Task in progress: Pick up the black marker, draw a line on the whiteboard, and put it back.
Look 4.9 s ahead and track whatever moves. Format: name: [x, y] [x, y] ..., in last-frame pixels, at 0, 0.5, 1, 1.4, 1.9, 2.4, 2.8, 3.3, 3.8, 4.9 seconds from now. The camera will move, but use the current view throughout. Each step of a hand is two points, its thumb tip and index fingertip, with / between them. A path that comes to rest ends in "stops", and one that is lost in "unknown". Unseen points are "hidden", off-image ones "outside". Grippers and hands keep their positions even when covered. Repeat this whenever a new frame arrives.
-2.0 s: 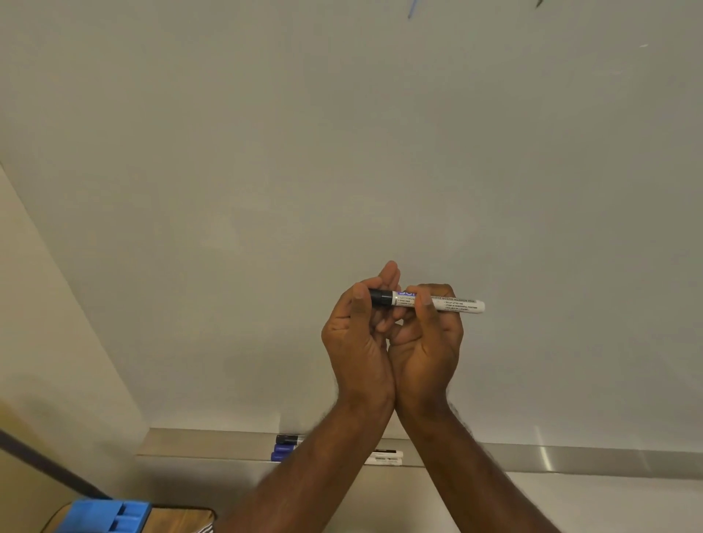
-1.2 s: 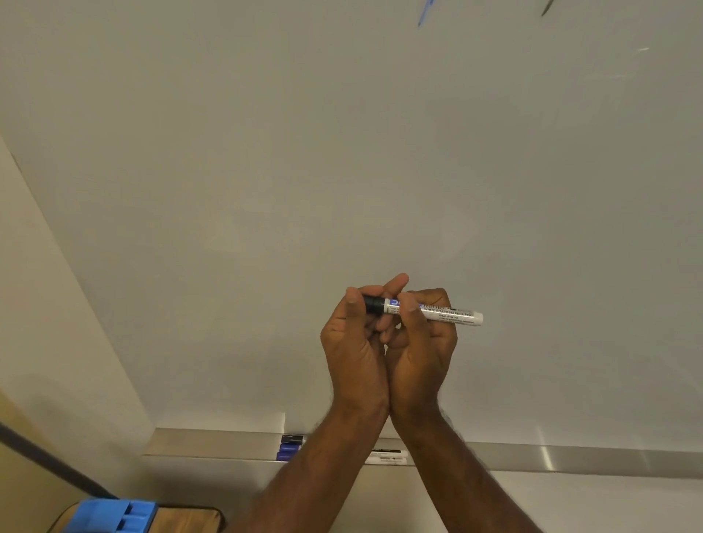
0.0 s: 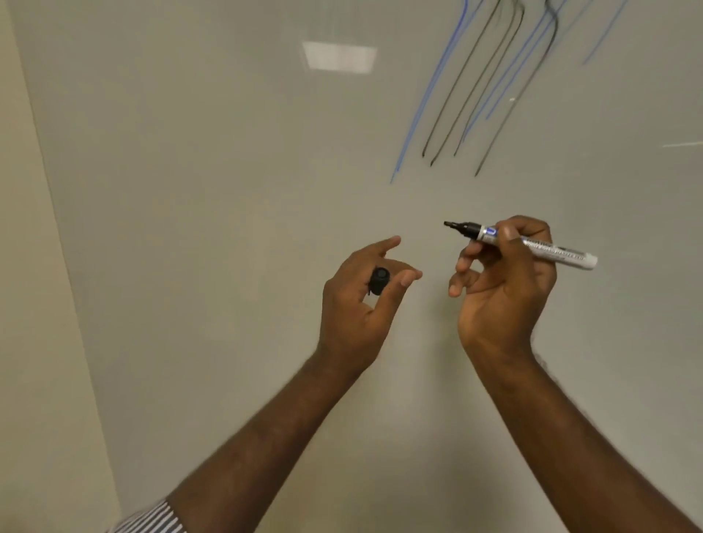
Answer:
black whiteboard marker: [523, 244] [562, 5] outside outside [478, 55] [410, 164] outside [497, 4] [458, 116] [436, 235]
black marker cap: [379, 279] [393, 51] [355, 5] [351, 10] [351, 11] [351, 12] [350, 13] [349, 12] [349, 13] [319, 181]
left hand: [402, 266]/[411, 267] [412, 45]/outside outside [360, 2]/outside [358, 3]/outside [359, 4]/outside [359, 3]/outside [360, 3]/outside [360, 7]/outside [310, 166]/[346, 153]
right hand: [498, 230]/[500, 233] outside outside outside [462, 39]/[467, 54] [396, 152]/[396, 157] outside outside/[486, 5] [452, 101]/[448, 113] [438, 226]/[432, 222]

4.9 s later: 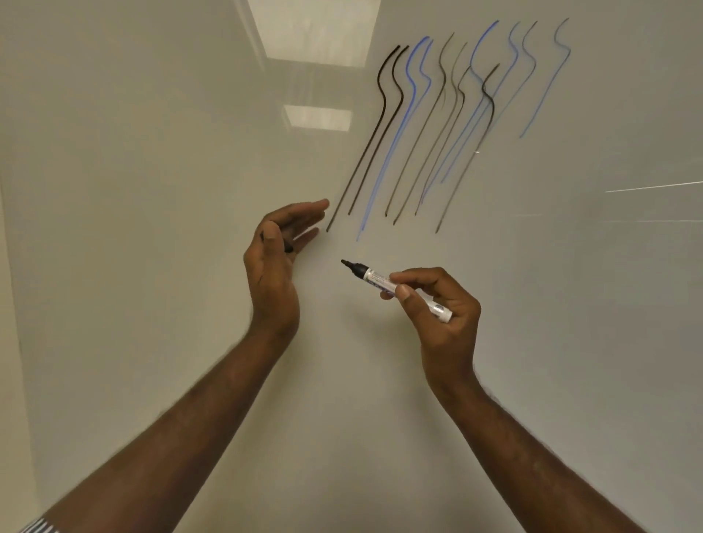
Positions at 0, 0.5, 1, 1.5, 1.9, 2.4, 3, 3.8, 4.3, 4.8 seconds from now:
black whiteboard marker: [399, 291] [377, 342] [361, 344] [355, 360] [379, 431] outside outside outside outside outside
black marker cap: [286, 241] [303, 301] [317, 326] [321, 344] [339, 427] outside outside hidden hidden hidden
left hand: [276, 228]/[311, 214] [298, 282]/[317, 261] [312, 304]/[354, 299] [313, 334]/[356, 325] [348, 431]/[352, 423] outside outside outside outside outside
right hand: [400, 283]/[394, 279] [385, 335]/[377, 334] [364, 328]/[360, 327] [362, 355]/[351, 357] [380, 426]/[372, 429] outside outside outside outside outside

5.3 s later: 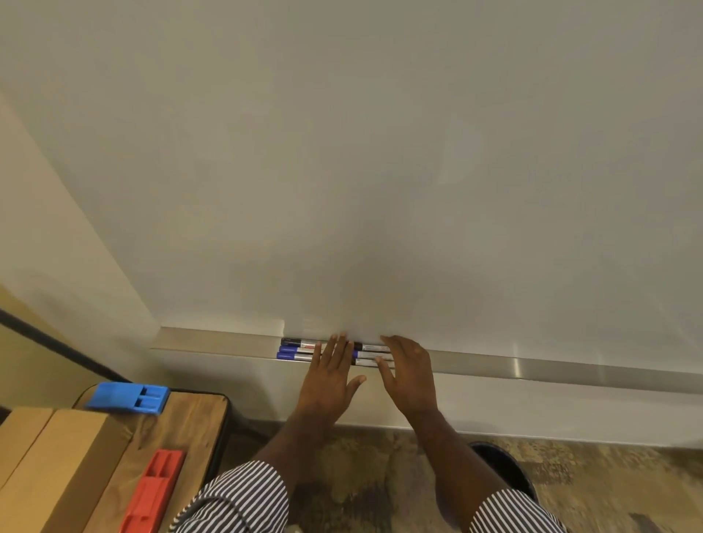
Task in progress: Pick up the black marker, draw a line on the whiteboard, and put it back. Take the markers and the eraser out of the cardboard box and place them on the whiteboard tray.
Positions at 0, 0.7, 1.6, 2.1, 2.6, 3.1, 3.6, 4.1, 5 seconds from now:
cardboard box: [53, 467] [53, 467] [53, 467] [53, 467] [67, 478] [50, 487] [83, 483] [79, 480] [57, 495]
left hand: [361, 371]/[345, 337] [346, 404]/[320, 360] [53, 456]/[33, 419] [14, 457]/outside [10, 464]/outside outside outside outside/[48, 470] outside
right hand: [378, 358]/[385, 339] [357, 400]/[369, 363] [84, 454]/[104, 410] [26, 462]/[42, 421] [57, 479]/[37, 448] [59, 466]/[17, 470] [95, 482]/[92, 469] [49, 464]/[43, 426] [110, 376]/[112, 364]

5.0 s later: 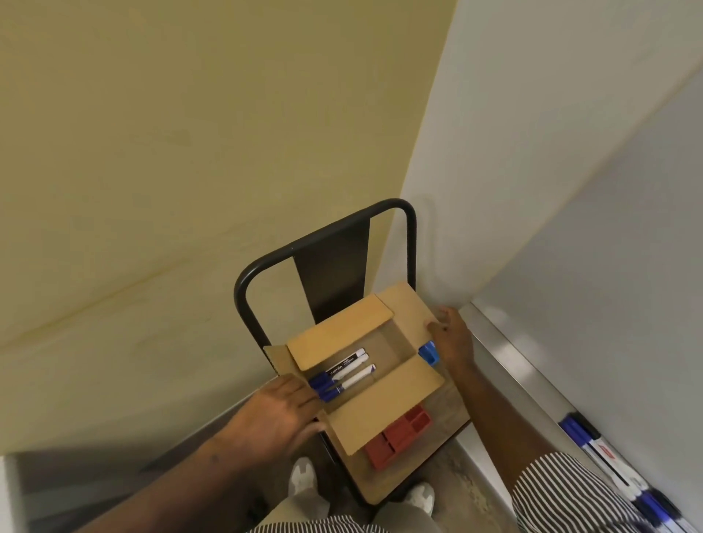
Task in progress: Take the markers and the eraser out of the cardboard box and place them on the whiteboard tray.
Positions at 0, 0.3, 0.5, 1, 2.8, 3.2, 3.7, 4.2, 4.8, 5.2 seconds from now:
cardboard box: [354, 371] [353, 369] [354, 366] [354, 363] [362, 353] stops
blue marker with white barrel: [349, 381] [349, 381] hidden hidden [396, 352] [431, 342] [583, 418] [573, 408] [546, 394] [548, 402]
blue marker with white barrel: [343, 373] [343, 373] hidden hidden [480, 351] [515, 352] outside outside [671, 438] [661, 442]
blue marker with black label: [338, 367] [338, 367] [336, 368] [331, 369] [496, 352] [532, 358] outside outside outside [692, 450]
left hand: [327, 429]/[327, 414] [357, 423]/[354, 407] [364, 413]/[364, 400] [371, 420]/[373, 400] [404, 346]/[389, 349] [432, 341]/[437, 335] [557, 401]/[553, 393] [549, 398]/[553, 390] [529, 381]/[538, 381] [533, 388]/[543, 387]
right hand: [431, 323]/[434, 312] [368, 349]/[357, 350] [354, 377]/[351, 375] [345, 362]/[343, 339] [479, 370]/[481, 359] [500, 374]/[509, 366] [669, 458]/[694, 460] outside [655, 460]/[659, 452] [656, 465]/[647, 452]

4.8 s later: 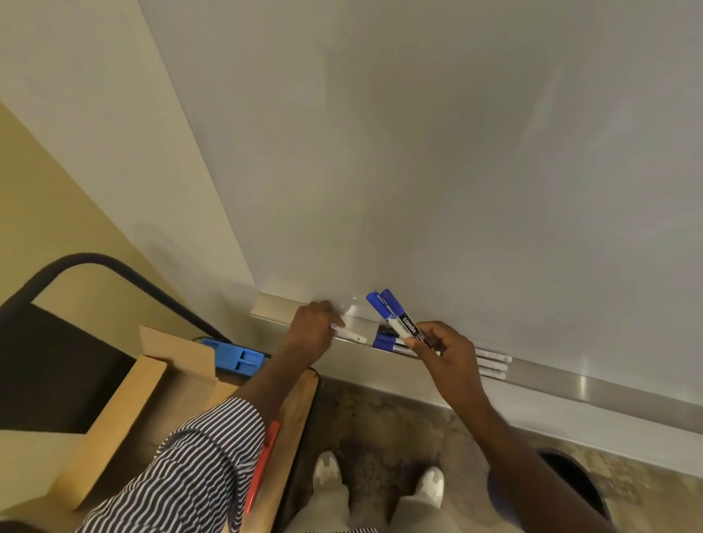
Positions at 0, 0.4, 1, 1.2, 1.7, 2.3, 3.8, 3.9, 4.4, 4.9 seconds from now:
blue marker with white barrel: [394, 322] [395, 327] [385, 323] [372, 323] [351, 315] [335, 317] [345, 327] stops
blue marker with black label: [404, 319] [404, 323] [394, 320] [381, 319] [361, 315] [363, 315] [348, 319] stops
left hand: [332, 329]/[339, 323] [339, 331]/[347, 324] [332, 312]/[338, 302] [343, 312]/[343, 294] [326, 305]/[329, 299] [311, 311]/[311, 306] [326, 325]/[315, 310] [324, 333]/[311, 312] [310, 390]/[287, 366] [271, 466]/[234, 445]
right hand: [407, 339]/[407, 330] [407, 343]/[408, 333] [397, 337]/[401, 331] [386, 332]/[388, 329] [371, 324]/[371, 321] [378, 327]/[373, 317] [348, 352]/[350, 324] [342, 353]/[344, 322] [315, 381]/[304, 347] [294, 445]/[272, 410]

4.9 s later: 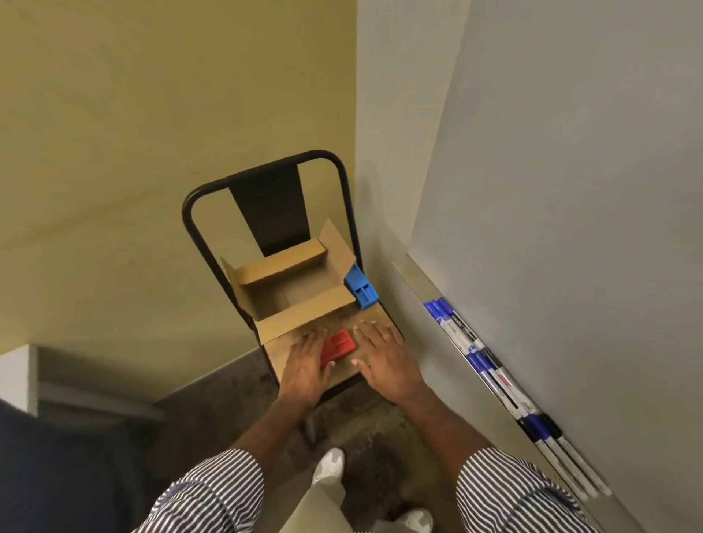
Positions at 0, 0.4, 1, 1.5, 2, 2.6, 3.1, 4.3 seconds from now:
red whiteboard eraser: [334, 347] [326, 348] [325, 349] [364, 355] [478, 395] outside outside outside
left hand: [333, 360]/[323, 328] [326, 372]/[319, 329] [314, 369]/[320, 327] [351, 369]/[367, 332] [431, 403]/[476, 377] outside outside outside
right hand: [355, 360]/[359, 328] [330, 363]/[331, 327] [338, 352]/[329, 324] [372, 367]/[375, 335] [483, 424]/[494, 387] outside outside outside

